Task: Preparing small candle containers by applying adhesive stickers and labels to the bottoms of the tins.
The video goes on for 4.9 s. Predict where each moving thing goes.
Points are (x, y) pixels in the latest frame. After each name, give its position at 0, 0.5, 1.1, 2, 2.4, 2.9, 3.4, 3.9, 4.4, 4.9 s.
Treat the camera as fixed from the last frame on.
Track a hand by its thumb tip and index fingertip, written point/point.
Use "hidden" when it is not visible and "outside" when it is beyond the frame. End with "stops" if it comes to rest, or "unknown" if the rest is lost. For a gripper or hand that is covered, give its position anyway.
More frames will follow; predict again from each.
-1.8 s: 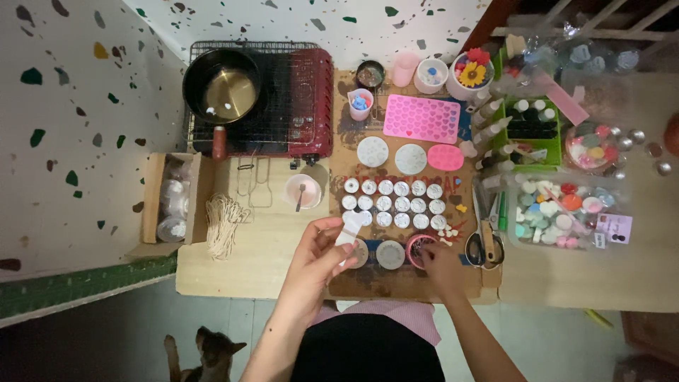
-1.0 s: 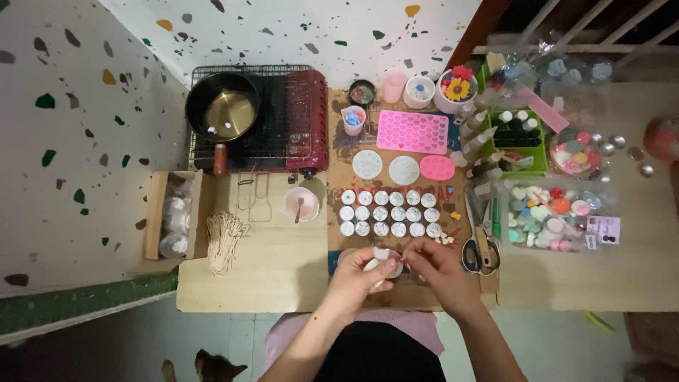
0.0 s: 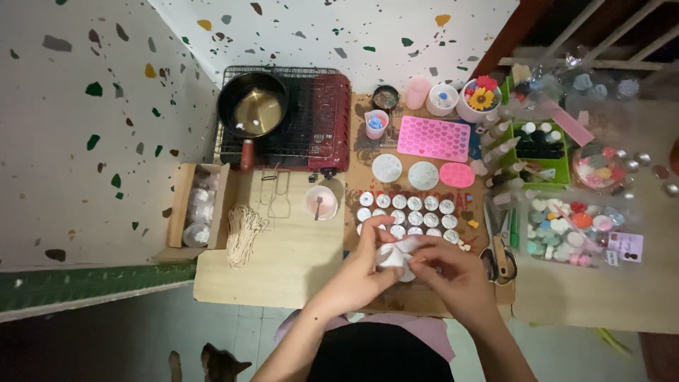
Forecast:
white roll of adhesive dots: (390, 256) (384, 272) (386, 268) (384, 252) (378, 260) (374, 266) (377, 268) (378, 263) (370, 252) (377, 254)
small metal wick tab: (411, 256) (420, 255) (407, 252) (402, 248) (400, 246) (401, 249) (404, 242) (407, 239) (398, 229) (390, 226)
left hand: (396, 273)/(392, 220) (378, 301)/(390, 220) (382, 295)/(384, 210) (391, 269)/(376, 215) (383, 280)/(373, 219) (380, 284)/(374, 219) (381, 288)/(375, 217) (377, 285)/(376, 222) (378, 274)/(356, 212) (385, 274)/(361, 218)
right hand: (415, 268)/(412, 265) (428, 257)/(424, 255) (414, 256)/(411, 251) (410, 248)/(407, 240) (405, 251)/(404, 247) (404, 250)/(403, 252) (408, 246)/(404, 247) (409, 248)/(398, 231) (401, 238)/(399, 236) (392, 237)/(395, 231)

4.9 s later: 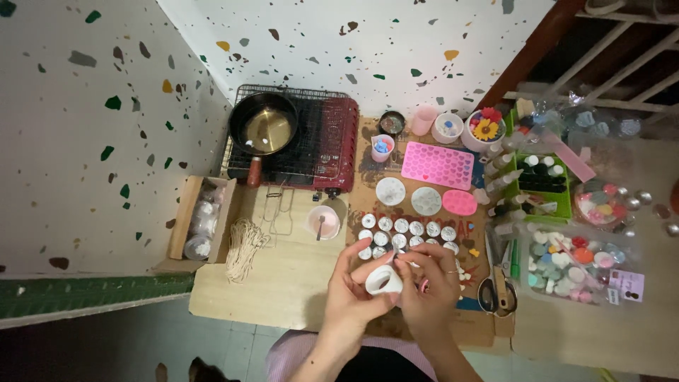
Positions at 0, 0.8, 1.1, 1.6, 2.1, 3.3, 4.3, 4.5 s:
white roll of adhesive dots: (383, 280) (358, 264) (306, 244) (283, 256) (281, 259) (356, 297) (346, 281) (317, 266)
small silver tealight tin: (365, 236) (365, 236) (365, 236) (365, 236) (365, 236) (377, 273) (373, 241) (380, 236)
small metal wick tab: (397, 253) (392, 248) (387, 238) (367, 232) (368, 232) hidden hidden hidden
left hand: (390, 302)/(368, 243) (357, 277)/(351, 233) (309, 259)/(295, 222) (283, 265)/(273, 237) (281, 266)/(271, 239) (367, 286)/(382, 262) (356, 249)/(362, 237) (311, 240)/(324, 231)
right hand: (398, 264)/(402, 258) (418, 260)/(405, 253) (389, 241)/(390, 236) (371, 237)/(369, 234) (371, 236)/(370, 233) (382, 281)/(379, 269) (379, 244)/(377, 237) (381, 225)/(380, 222)

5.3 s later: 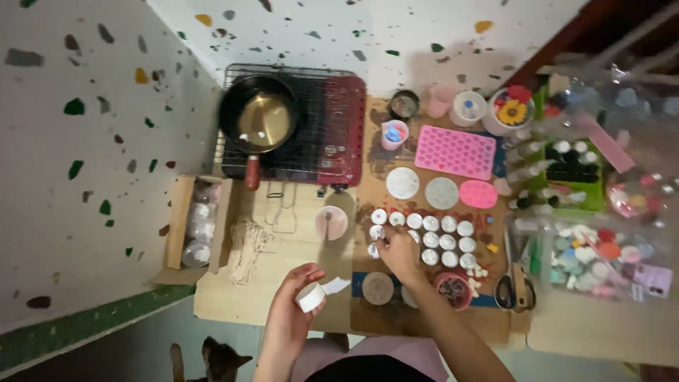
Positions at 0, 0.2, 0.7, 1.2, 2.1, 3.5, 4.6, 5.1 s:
white roll of adhesive dots: (311, 297) (323, 289) (358, 291) (383, 315) (426, 343) (422, 340) (412, 333) (408, 352)
small metal wick tab: hidden hidden hidden hidden (465, 326) (464, 326) (445, 324) (440, 347)
left hand: (300, 278)/(313, 265) (316, 287)/(324, 260) (350, 284)/(358, 265) (390, 292)/(398, 284) (453, 328)/(460, 322) (445, 375)/(461, 337) (424, 343)/(432, 318) (420, 374)/(428, 344)
right hand: (382, 241)/(384, 236) (441, 273)/(445, 265) (448, 297)/(450, 287) (464, 298)/(467, 293) (467, 339)/(467, 329) (473, 335)/(469, 326) (450, 327)/(450, 324) (446, 352)/(447, 353)

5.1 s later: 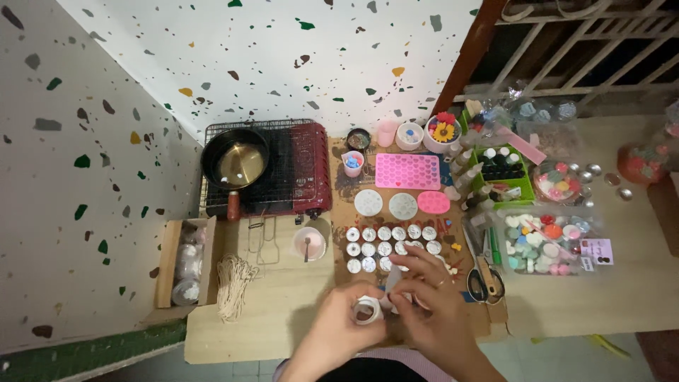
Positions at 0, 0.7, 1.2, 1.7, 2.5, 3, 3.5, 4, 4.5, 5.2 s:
white roll of adhesive dots: (366, 310) (366, 322) (371, 318) (369, 317) (384, 339) (370, 323) (344, 310) (274, 329) (260, 346) (266, 341)
small metal wick tab: (388, 296) (391, 302) hidden hidden (391, 335) (394, 324) (393, 304) (355, 265) (344, 263) hidden
left hand: (380, 328)/(384, 304) (372, 341)/(389, 319) (385, 334)/(388, 313) (386, 331)/(390, 324) (374, 340)/(366, 334) (352, 327)/(348, 326) (353, 306)/(354, 302) (269, 311)/(277, 310) (255, 328)/(261, 328) (259, 324)/(266, 325)
right hand: (394, 299)/(394, 300) (401, 307)/(399, 311) (398, 311)/(395, 303) (398, 315)/(401, 319) (396, 332)/(394, 333) (398, 320)/(394, 323) (400, 288)/(400, 292) (362, 270)/(362, 267) (356, 270)/(354, 267) (357, 271)/(355, 268)

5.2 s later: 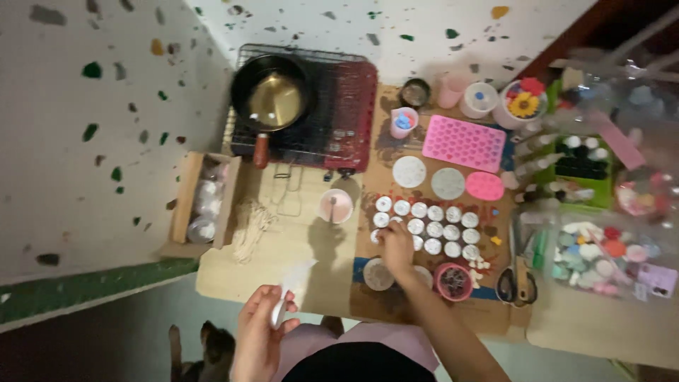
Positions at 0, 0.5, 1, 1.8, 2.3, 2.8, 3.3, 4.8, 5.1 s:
white roll of adhesive dots: (280, 309) (293, 303) (340, 293) (404, 289) (427, 312) (430, 308) (426, 327) (421, 327) (419, 340)
small metal wick tab: hidden hidden hidden hidden (452, 306) (458, 311) (463, 316) (450, 319) (449, 330)
left hand: (275, 290)/(282, 291) (288, 287)/(299, 282) (339, 275)/(344, 270) (425, 297)/(419, 278) (432, 305)/(437, 291) (435, 303)/(438, 278) (432, 345)/(452, 321) (422, 335)/(442, 306) (417, 345)/(436, 316)
right hand: (381, 239)/(380, 236) (381, 238)/(384, 235) (444, 280)/(452, 269) (453, 304)/(453, 300) (454, 324)/(454, 317) (482, 321)/(482, 320) (471, 324)/(469, 321) (453, 325)/(460, 316) (455, 338)/(457, 337)

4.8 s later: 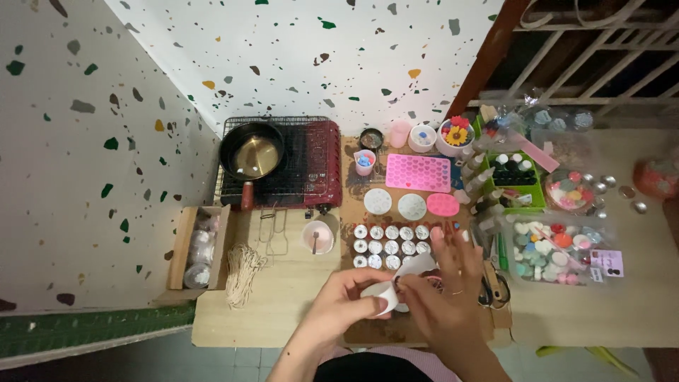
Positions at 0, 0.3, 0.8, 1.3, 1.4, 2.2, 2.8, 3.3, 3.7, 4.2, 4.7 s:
white roll of adhesive dots: (379, 298) (379, 308) (374, 304) (378, 291) (375, 285) (378, 292) (380, 301) (345, 272) (317, 264) (317, 268) (315, 272)
small metal wick tab: (398, 284) (398, 291) (394, 287) hidden hidden hidden (393, 281) (387, 256) (385, 244) (375, 249) (375, 249)
left hand: (381, 305)/(396, 282) (379, 315)/(392, 290) (372, 308)/(386, 288) (378, 296)/(386, 273) (376, 296)/(386, 266) (378, 271)/(384, 270) (378, 280)/(384, 278) (337, 254)/(345, 251) (309, 246)/(317, 247) (308, 250)/(318, 250) (307, 255)/(316, 255)
right hand: (402, 289)/(404, 279) (403, 297)/(404, 296) (399, 292)/(401, 295) (393, 273)/(394, 273) (398, 268)/(394, 271) (389, 276)/(390, 278) (398, 289)/(388, 274) (409, 237)/(400, 232) (385, 249)/(384, 246) (376, 255)/(376, 250) (375, 253)/(375, 248)

